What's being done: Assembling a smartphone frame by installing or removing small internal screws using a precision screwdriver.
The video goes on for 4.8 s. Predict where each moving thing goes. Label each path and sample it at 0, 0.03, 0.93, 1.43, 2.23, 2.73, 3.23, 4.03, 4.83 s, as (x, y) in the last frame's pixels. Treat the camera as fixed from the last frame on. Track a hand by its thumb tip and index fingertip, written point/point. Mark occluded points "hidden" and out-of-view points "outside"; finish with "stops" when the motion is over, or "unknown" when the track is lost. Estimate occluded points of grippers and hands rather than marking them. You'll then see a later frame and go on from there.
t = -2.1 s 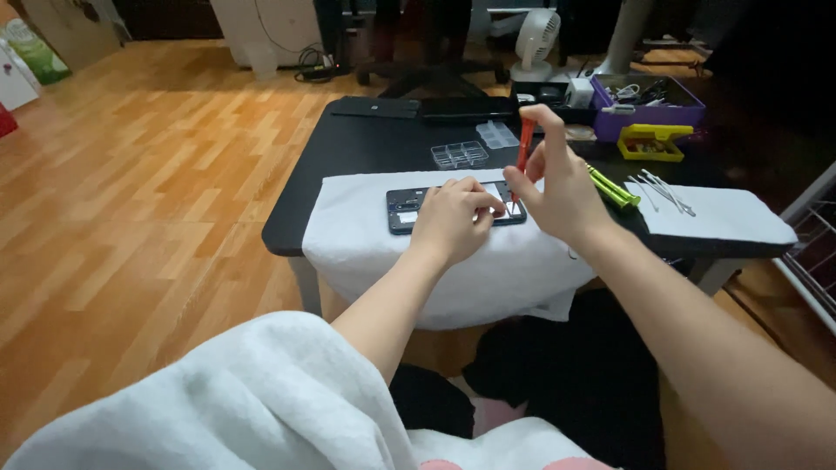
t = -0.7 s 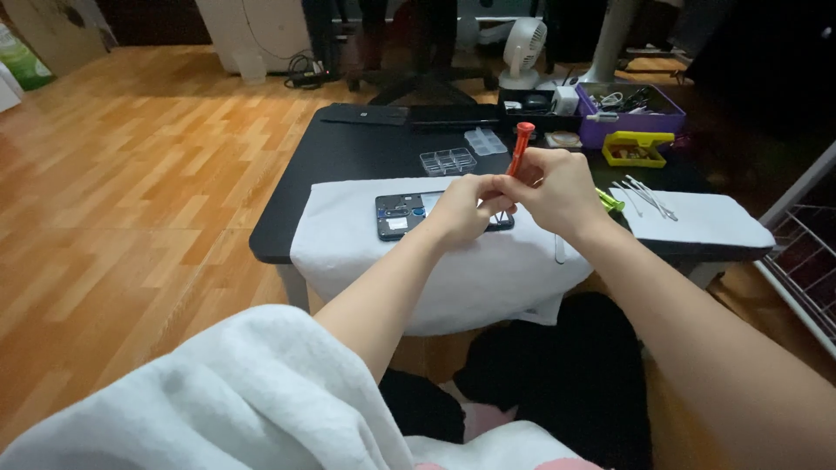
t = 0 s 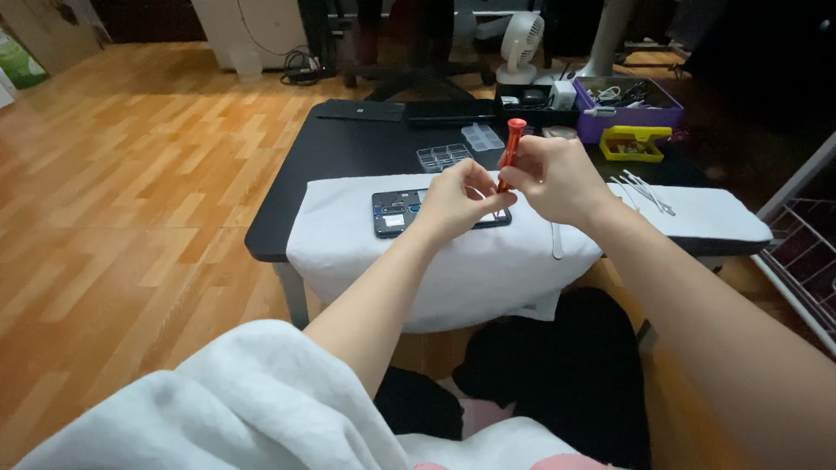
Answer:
red precision screwdriver: (509, 155) (508, 156) (500, 158) (505, 156) (526, 159) (555, 163) (532, 168) (522, 164) (464, 188)
opened black smartphone: (431, 210) (431, 210) (431, 210) (431, 210) (445, 208) (433, 212) (412, 214) (414, 202) (410, 211)
left hand: (515, 201)/(501, 191) (514, 197)/(498, 189) (498, 196)/(506, 185) (518, 200)/(498, 189) (488, 230)/(449, 179) (465, 232)/(441, 180) (435, 192)/(420, 180) (423, 224)/(430, 169) (444, 220)/(420, 189)
right hand: (502, 173)/(502, 167) (500, 173)/(500, 167) (492, 176)/(492, 158) (498, 173)/(504, 172) (505, 163)/(521, 172) (551, 151)/(545, 162) (519, 160)/(526, 155) (504, 155)/(500, 154) (440, 205)/(452, 192)

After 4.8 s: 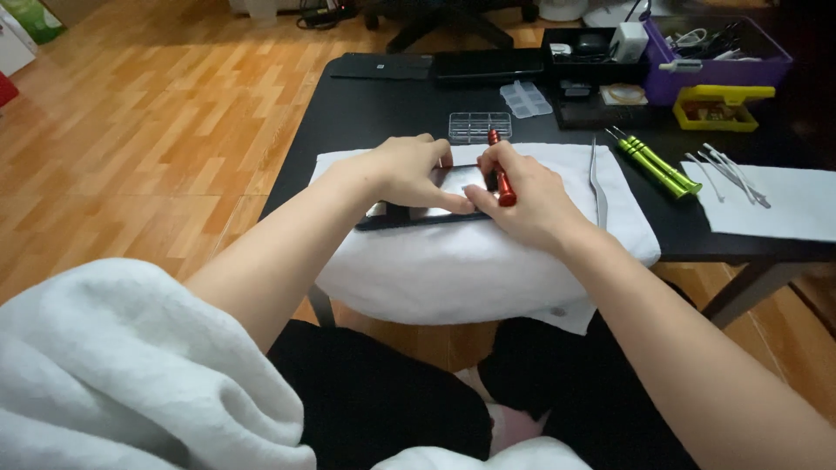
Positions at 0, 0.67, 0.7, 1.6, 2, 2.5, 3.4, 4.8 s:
red precision screwdriver: (500, 170) (516, 165) (518, 165) (525, 163) (524, 164) (601, 118) (586, 97) (555, 111)
left hand: (475, 211)/(447, 168) (443, 137)/(452, 133) (445, 138)/(453, 134) (454, 146)/(457, 141) (462, 143)/(463, 140) (474, 133)/(475, 129) (484, 157)/(486, 158) (500, 186)/(506, 179)
right hand: (470, 191)/(485, 174) (497, 183)/(513, 161) (500, 181)/(515, 160) (506, 192)/(516, 158) (505, 191)/(514, 160) (611, 100)/(566, 104) (534, 98)/(534, 108) (513, 143)/(517, 140)

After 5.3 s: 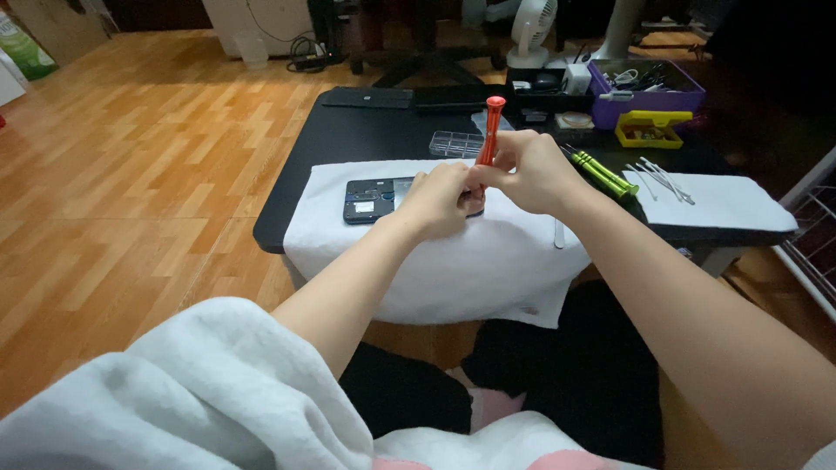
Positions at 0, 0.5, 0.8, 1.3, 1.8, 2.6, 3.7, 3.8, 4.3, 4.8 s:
left hand: (474, 202)/(481, 205) (461, 197)/(477, 207) (464, 202)/(482, 207) (485, 206)/(482, 197) (488, 203)/(485, 192) (453, 197)/(429, 175) stops
right hand: (471, 171)/(476, 167) (471, 175)/(471, 169) (471, 179)/(471, 174) (471, 178)/(475, 175) (470, 175)/(494, 84) (469, 168)/(481, 96) (475, 178)/(484, 93) (476, 178)/(478, 95) (480, 176)/(486, 94) (477, 178)/(497, 97)

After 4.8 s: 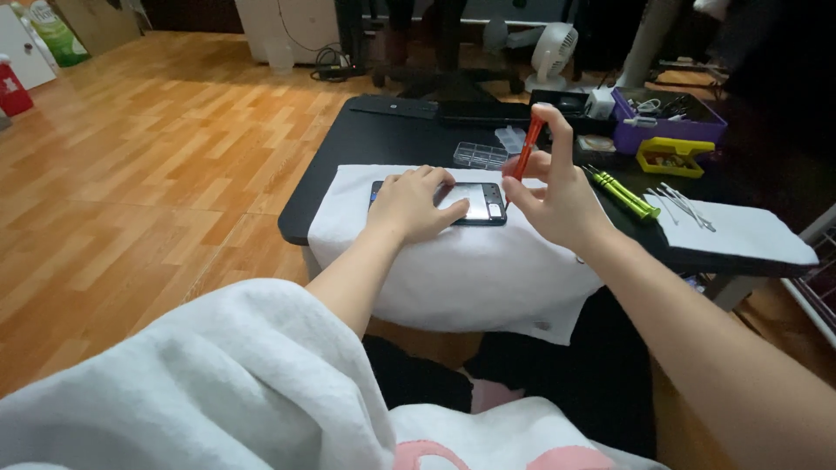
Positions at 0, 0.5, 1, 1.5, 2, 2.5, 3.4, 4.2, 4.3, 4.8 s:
right hand: (506, 186)/(534, 108) (511, 187)/(529, 107) (514, 188)/(529, 108) (509, 186)/(520, 109) (525, 184)/(533, 107) (509, 178)/(519, 106) (515, 189)/(534, 104) (507, 182)/(514, 109) (505, 179)/(520, 107) (518, 186)/(530, 108)

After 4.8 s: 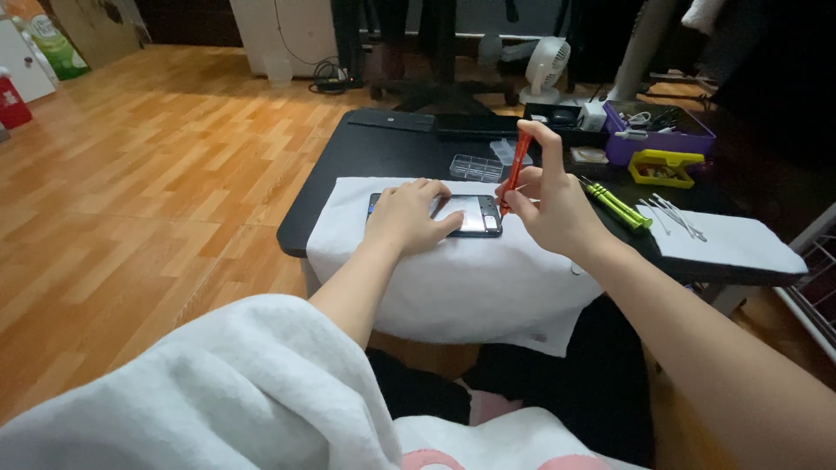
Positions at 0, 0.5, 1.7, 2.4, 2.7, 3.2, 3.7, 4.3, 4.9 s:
red precision screwdriver: (515, 170) (507, 169) (528, 172) (518, 178) (515, 174) (539, 168) (557, 170) (539, 166) (536, 166)
left hand: (467, 213)/(447, 198) (469, 215)/(448, 198) (484, 235)/(451, 195) (479, 236)/(450, 195) (479, 235)/(450, 195) (477, 222)/(451, 196) (438, 171)/(448, 160) (454, 174)/(460, 170) (459, 179)/(465, 174)
right hand: (512, 198)/(523, 124) (495, 201)/(491, 178) (505, 190)/(517, 159) (503, 201)/(504, 195) (498, 191)/(503, 195) (513, 174)/(526, 192) (538, 159)/(538, 173) (521, 157)/(524, 166) (518, 158)/(520, 168)

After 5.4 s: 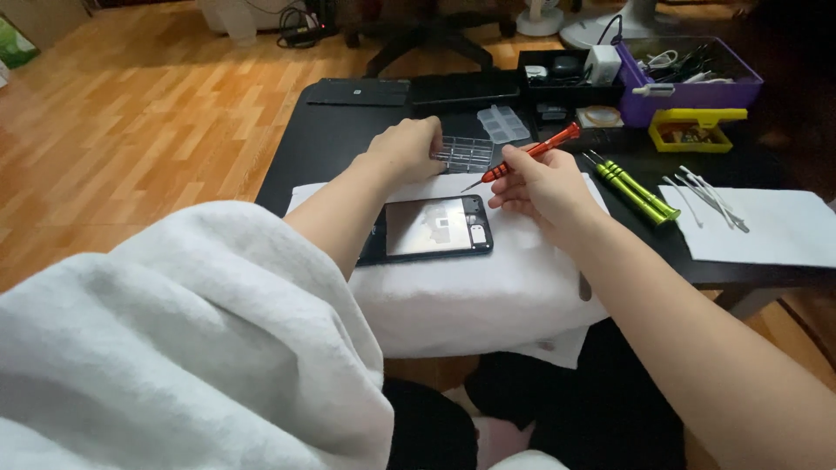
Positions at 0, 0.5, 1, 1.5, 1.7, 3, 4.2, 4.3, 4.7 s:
red precision screwdriver: (528, 153) (525, 154) (530, 153) (487, 199) (482, 217) (489, 200) (511, 205) (519, 204) (547, 206)
left hand: (437, 166)/(437, 155) (439, 169)/(436, 164) (439, 137)/(434, 140) (448, 123)/(463, 133) (449, 125)/(462, 133) (452, 102)/(467, 114) (433, 150)/(464, 162) (454, 168)/(470, 174) (461, 178)/(482, 212)
right hand: (504, 149)/(508, 156) (501, 149)/(505, 156) (497, 148)/(488, 151) (452, 179)/(467, 159) (448, 196)/(461, 178) (449, 181)/(457, 157) (469, 193)/(477, 172) (475, 198)/(484, 179) (501, 218)/(501, 206)

